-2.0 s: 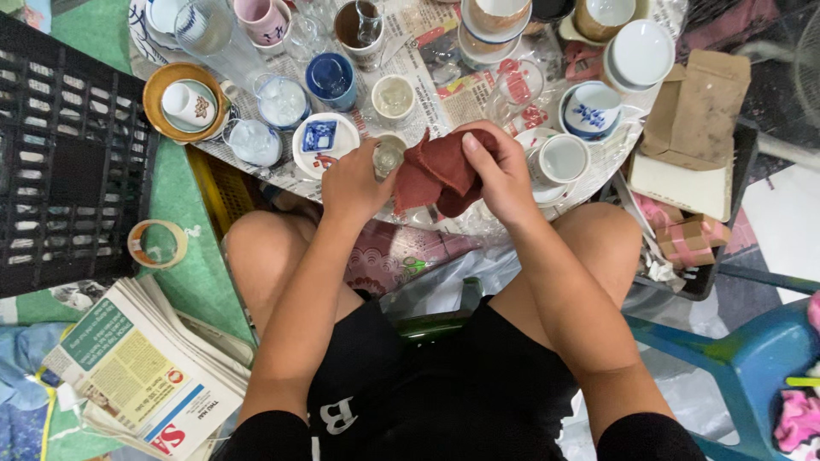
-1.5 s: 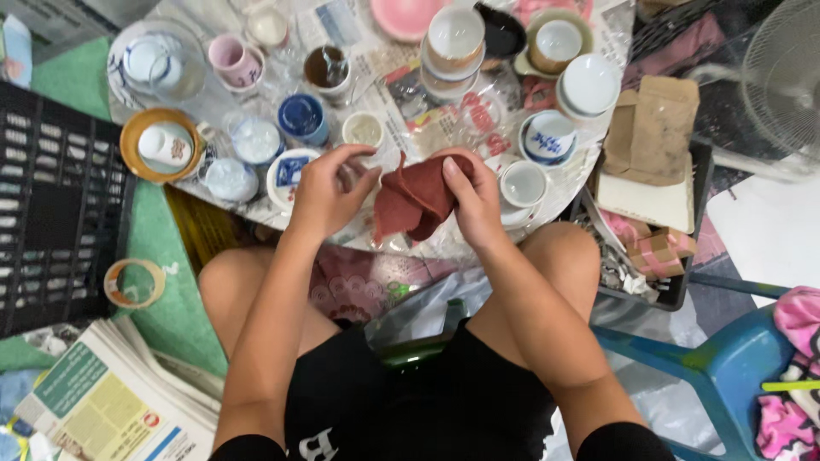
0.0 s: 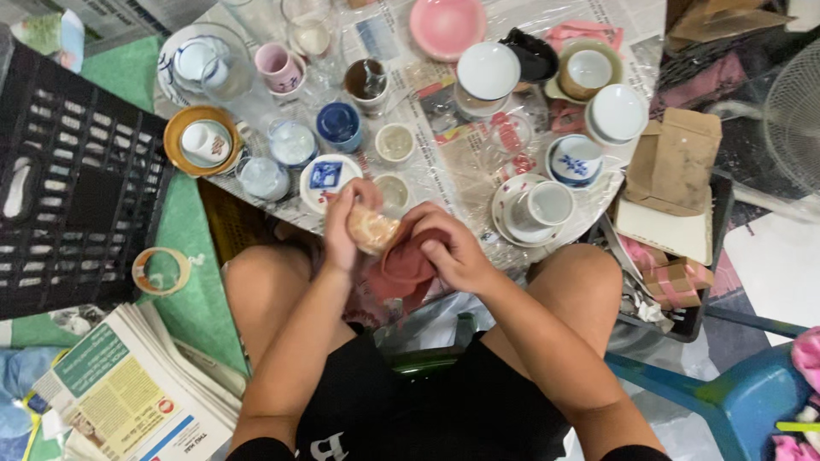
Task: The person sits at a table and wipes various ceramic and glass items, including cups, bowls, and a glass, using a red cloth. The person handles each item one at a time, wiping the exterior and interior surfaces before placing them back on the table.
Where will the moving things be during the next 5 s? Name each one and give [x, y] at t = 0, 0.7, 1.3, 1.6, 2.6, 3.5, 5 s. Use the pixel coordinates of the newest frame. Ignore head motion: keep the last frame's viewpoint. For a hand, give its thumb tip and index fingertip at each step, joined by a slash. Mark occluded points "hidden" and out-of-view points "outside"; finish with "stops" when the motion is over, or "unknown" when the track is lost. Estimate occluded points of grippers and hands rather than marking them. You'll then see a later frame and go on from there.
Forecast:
red cloth: [404, 262] [489, 167] [414, 241] [430, 250] [453, 206] [418, 195] [495, 234]
tan ceramic cup with white interior: [372, 229] [389, 210] [399, 205] [396, 223] [374, 229] [358, 219] [374, 219]
left hand: [347, 184]/[368, 203] [351, 195]/[396, 180] [392, 201]/[417, 198] [413, 241]/[404, 199] [339, 225]/[401, 201] [307, 196]/[378, 188] [333, 196]/[393, 191]
right hand: [421, 244]/[414, 240] [548, 162]/[510, 136] [423, 252]/[416, 235] [412, 249]/[402, 241] [456, 181]/[427, 177] [436, 202]/[441, 163] [512, 213]/[511, 234]

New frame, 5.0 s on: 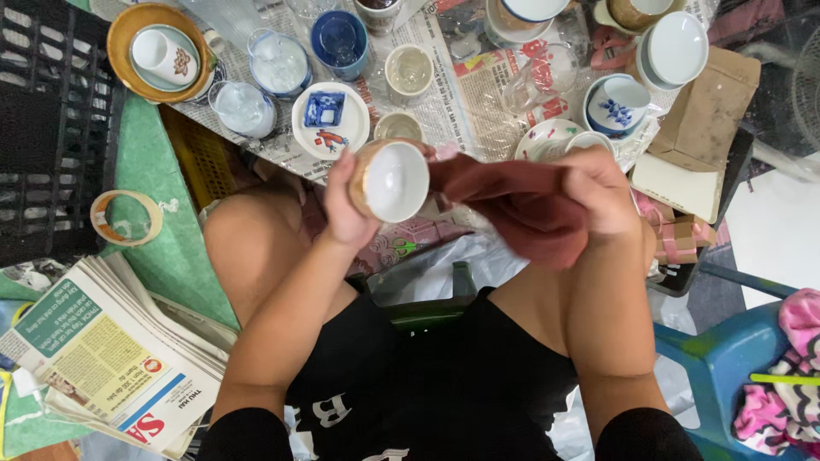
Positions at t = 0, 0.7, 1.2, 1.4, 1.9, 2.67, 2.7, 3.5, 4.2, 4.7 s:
red cloth: [525, 205] [410, 205] [468, 229] [484, 227] [475, 208] [469, 213] [468, 212] [477, 209] stops
tan ceramic cup with white interior: [389, 181] [420, 191] [443, 200] [450, 211] [442, 194] [439, 196] [438, 199] [445, 188] [443, 194] [446, 187]
left hand: [341, 149]/[410, 145] [419, 169]/[460, 169] [460, 233]/[449, 165] [459, 258]/[466, 178] [442, 222]/[443, 177] [424, 211]/[441, 155] [420, 199]/[438, 156] [437, 235]/[441, 148] [433, 231]/[437, 157] [423, 193]/[440, 153]
right hand: [551, 183]/[541, 204] [458, 227]/[452, 209] [443, 232]/[429, 204] [462, 213]/[447, 194] [429, 247]/[423, 174] [433, 237]/[427, 185] [427, 239]/[424, 195] [442, 223]/[432, 157] [438, 236]/[433, 162] [457, 235]/[453, 152]

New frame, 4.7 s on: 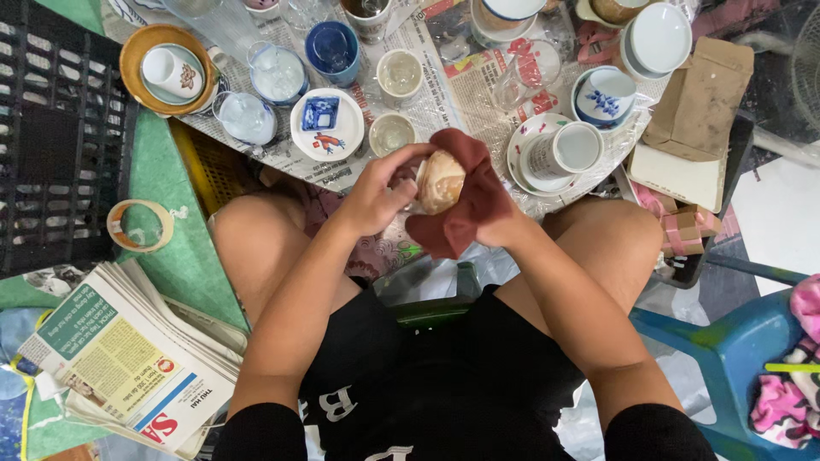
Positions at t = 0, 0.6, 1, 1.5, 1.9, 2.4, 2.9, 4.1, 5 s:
red cloth: [469, 199] [466, 197] [453, 197] [465, 191] [456, 194] [465, 193] [448, 196] [444, 168] [568, 129]
tan ceramic cup with white interior: [439, 181] [431, 184] [422, 188] [430, 181] [425, 179] [431, 183] [419, 192] [408, 164] [464, 183]
left hand: [416, 187]/[433, 150] [424, 224]/[424, 148] [412, 189]/[416, 156] [424, 219]/[422, 144] [400, 172]/[427, 158] [425, 213]/[425, 151] [410, 179]/[426, 155] [420, 206]/[411, 121] [451, 216]/[459, 143]
right hand: [450, 226]/[445, 146] [429, 219]/[428, 143] [416, 220]/[411, 161] [434, 222]/[432, 140] [425, 223]/[428, 145] [428, 222]/[421, 147] [410, 216]/[409, 172] [429, 208]/[432, 166] [568, 97]/[544, 123]

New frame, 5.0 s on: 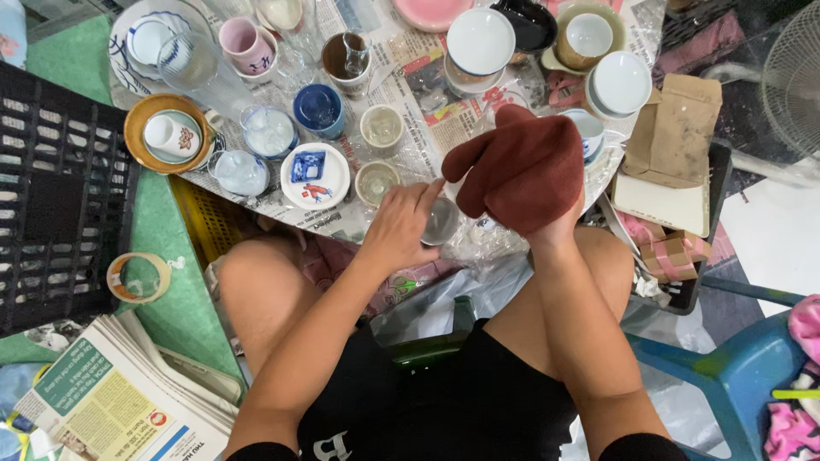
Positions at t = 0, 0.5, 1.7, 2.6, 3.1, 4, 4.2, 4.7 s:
red cloth: [523, 166] [524, 179] [537, 221] [504, 198] [440, 237] [439, 222] [374, 224] [344, 237]
tan ceramic cup with white interior: [436, 220] [440, 187] [419, 171] stops
blue-and-white ceramic bowl: [480, 41] [480, 41] [496, 50] [463, 103] [418, 224] [386, 206] hidden hidden
left hand: [436, 250]/[437, 183] [444, 211]/[426, 154] [477, 103]/[488, 64] [434, 141]/[437, 143] [399, 261]/[405, 240] [363, 214]/[400, 194] [417, 247]/[417, 211] [358, 222]/[360, 193]
right hand: [516, 140]/[503, 163] [558, 155]/[516, 155] [521, 305]/[528, 273] [501, 196]/[496, 145] [425, 216]/[414, 201] [439, 229]/[427, 213] [385, 274]/[363, 233] [386, 250]/[363, 229]

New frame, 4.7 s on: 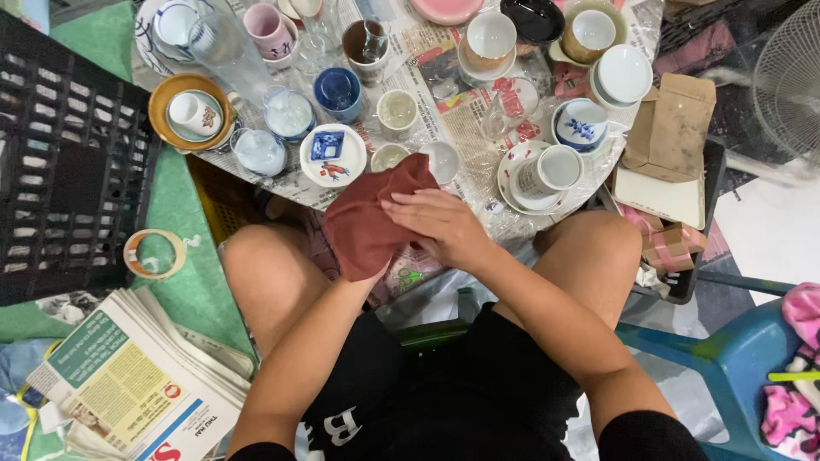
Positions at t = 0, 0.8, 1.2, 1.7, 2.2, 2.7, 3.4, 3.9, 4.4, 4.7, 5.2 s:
red cloth: [369, 220] [388, 225] [409, 215] [418, 218] [416, 222] [411, 219] [436, 213] [419, 206] [456, 198] [442, 211] [431, 229]
blue-and-white ceramic bowl: hidden hidden [385, 188] [401, 213] [381, 218] [379, 207] [404, 198] [401, 190] [420, 182] [413, 203] [403, 237]
left hand: [379, 209]/[380, 182] [409, 214]/[417, 197] [380, 203]/[409, 175] [415, 240]/[404, 171] [395, 238]/[432, 173] [373, 208]/[409, 180] [412, 210]/[413, 196] [425, 207]/[391, 150] [387, 182]/[387, 182] [392, 188]/[394, 180] [396, 212]/[392, 223]
right hand: [407, 235]/[389, 212] [411, 241]/[401, 218] [425, 217]/[431, 209] [408, 241]/[410, 201] [415, 239]/[426, 229] [418, 240]/[415, 205] [429, 225]/[421, 181] [439, 218]/[424, 194] [445, 185]/[446, 171] [426, 201]/[433, 190] [409, 213]/[409, 208]

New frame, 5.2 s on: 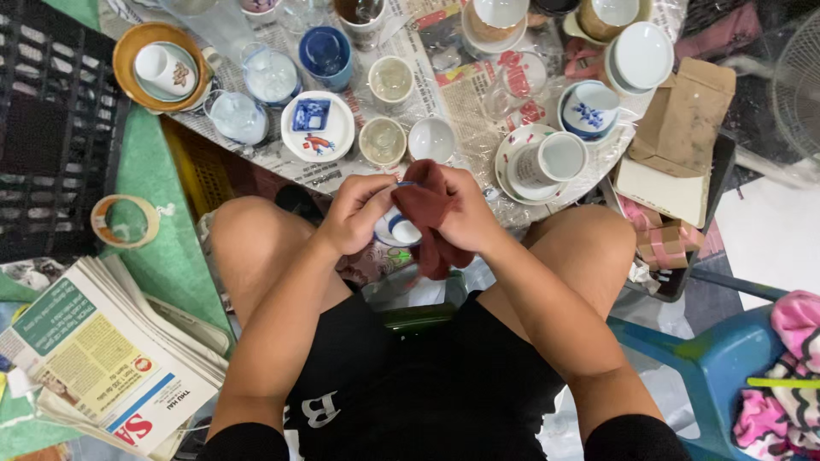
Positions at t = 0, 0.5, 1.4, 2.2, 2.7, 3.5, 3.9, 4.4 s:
red cloth: [429, 215] [439, 197] [439, 220] [445, 190] [443, 209] [412, 213] [499, 155] [384, 191]
blue-and-white ceramic bowl: [398, 222] [401, 181] [407, 235] [400, 190] [425, 155] [364, 170] [407, 189] hidden
left hand: [392, 195]/[387, 205] [360, 163]/[380, 156] [401, 208]/[390, 223] [353, 177]/[383, 181] [380, 149]/[389, 129] [311, 176]/[378, 140] [354, 169]/[407, 155] [381, 187]/[402, 148]
right hand: [406, 197]/[406, 191] [428, 183]/[430, 163] [427, 219]/[421, 218] [443, 191]/[433, 176] [426, 204]/[416, 214] [416, 236]/[414, 210] [560, 146]/[507, 113] [374, 238]/[379, 158]

